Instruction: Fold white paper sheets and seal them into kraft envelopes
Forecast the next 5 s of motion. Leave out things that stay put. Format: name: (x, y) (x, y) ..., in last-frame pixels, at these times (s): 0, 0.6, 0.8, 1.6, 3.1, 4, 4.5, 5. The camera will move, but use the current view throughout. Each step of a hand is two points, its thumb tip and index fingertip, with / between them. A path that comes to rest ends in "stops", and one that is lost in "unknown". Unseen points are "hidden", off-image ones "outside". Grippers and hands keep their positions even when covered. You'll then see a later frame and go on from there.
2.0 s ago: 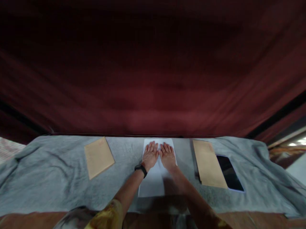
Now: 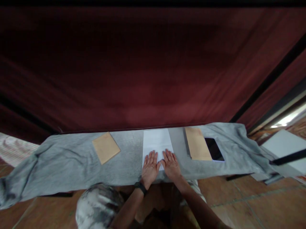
left hand: (159, 163)/(157, 153) (148, 173)/(153, 165) (147, 171)/(154, 164) (143, 170)/(146, 165) (153, 153)/(153, 147) (152, 148)/(148, 141) (149, 150)/(144, 143) (149, 152)/(147, 149)
right hand: (164, 161)/(164, 152) (172, 163)/(173, 154) (173, 163)/(173, 156) (177, 161)/(171, 158) (160, 152)/(159, 145) (159, 146)/(162, 139) (165, 146)/(170, 139) (165, 146)/(170, 140)

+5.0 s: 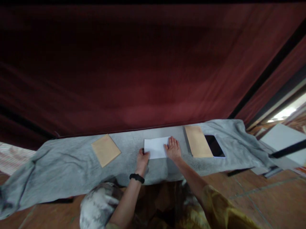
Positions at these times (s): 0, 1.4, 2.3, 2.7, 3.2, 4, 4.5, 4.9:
left hand: (150, 152)/(148, 149) (153, 155)/(151, 155) (168, 158)/(167, 150) (156, 153)/(155, 145) (167, 146)/(168, 139) (155, 171)/(157, 161) (154, 171)/(158, 161) (160, 164)/(158, 153)
right hand: (166, 145)/(170, 138) (169, 149)/(168, 144) (172, 167)/(165, 156) (172, 166)/(165, 156) (170, 167)/(165, 156) (173, 166)/(165, 156) (166, 158)/(163, 150) (161, 160)/(160, 151)

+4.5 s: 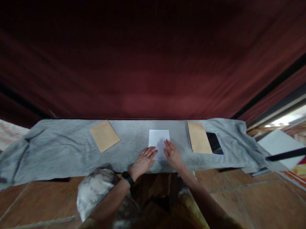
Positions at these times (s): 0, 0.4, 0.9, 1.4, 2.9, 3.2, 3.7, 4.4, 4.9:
left hand: (153, 161)/(158, 153) (160, 156)/(159, 145) (156, 154)/(151, 143) (169, 148)/(168, 140) (154, 161)/(154, 152) (153, 161)/(156, 155) (152, 157)/(156, 152) (153, 152)/(151, 145) (151, 150)/(148, 141)
right hand: (166, 150)/(164, 142) (160, 152)/(161, 143) (165, 151)/(168, 142) (166, 152)/(167, 143) (165, 151)/(168, 143) (165, 151)/(169, 143) (176, 155)/(168, 149) (172, 150)/(171, 149) (172, 149)/(173, 144)

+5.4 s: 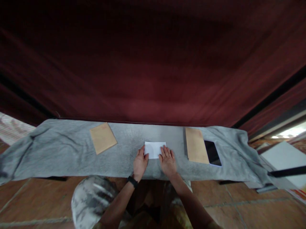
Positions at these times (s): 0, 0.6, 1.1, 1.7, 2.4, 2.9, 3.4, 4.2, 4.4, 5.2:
left hand: (146, 154)/(144, 146) (163, 156)/(161, 148) (156, 156)/(151, 146) (156, 156)/(154, 147) (149, 156)/(144, 148) (148, 157)/(146, 149) (148, 153)/(144, 145) (144, 154)/(143, 156) (146, 153)/(144, 157) (157, 152)/(157, 147)
right hand: (160, 156)/(161, 148) (163, 158)/(162, 149) (162, 156)/(163, 148) (158, 153)/(158, 146) (162, 154)/(165, 146) (159, 160)/(159, 152) (160, 161)/(160, 152) (166, 148)/(167, 149) (164, 150)/(164, 149) (164, 153)/(163, 146)

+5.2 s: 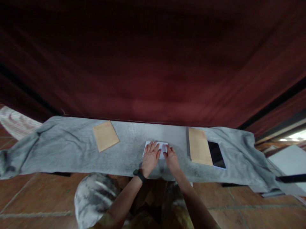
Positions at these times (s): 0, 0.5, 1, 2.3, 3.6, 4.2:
left hand: (159, 151)/(159, 146) (160, 153)/(163, 144) (153, 150)/(151, 142) (161, 150)/(162, 143) (149, 159)/(148, 149) (139, 156)/(138, 147)
right hand: (166, 153)/(165, 145) (163, 152)/(163, 145) (162, 155)/(164, 146) (166, 163)/(163, 156) (167, 146)/(164, 143) (168, 160)/(163, 160)

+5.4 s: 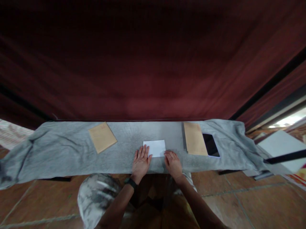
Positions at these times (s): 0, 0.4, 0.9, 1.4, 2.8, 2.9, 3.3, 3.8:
white paper sheet: (154, 148) (154, 149) (154, 149) (154, 150) (151, 152) (149, 154) (146, 157) (149, 151)
left hand: (150, 156)/(148, 147) (151, 157)/(148, 147) (151, 156)/(146, 147) (151, 157)/(147, 148) (141, 156)/(141, 154) (142, 161)/(142, 157) (138, 164)/(138, 159) (143, 155)/(142, 150)
right hand: (167, 158)/(163, 156) (161, 151)/(160, 144) (161, 151)/(163, 143) unknown

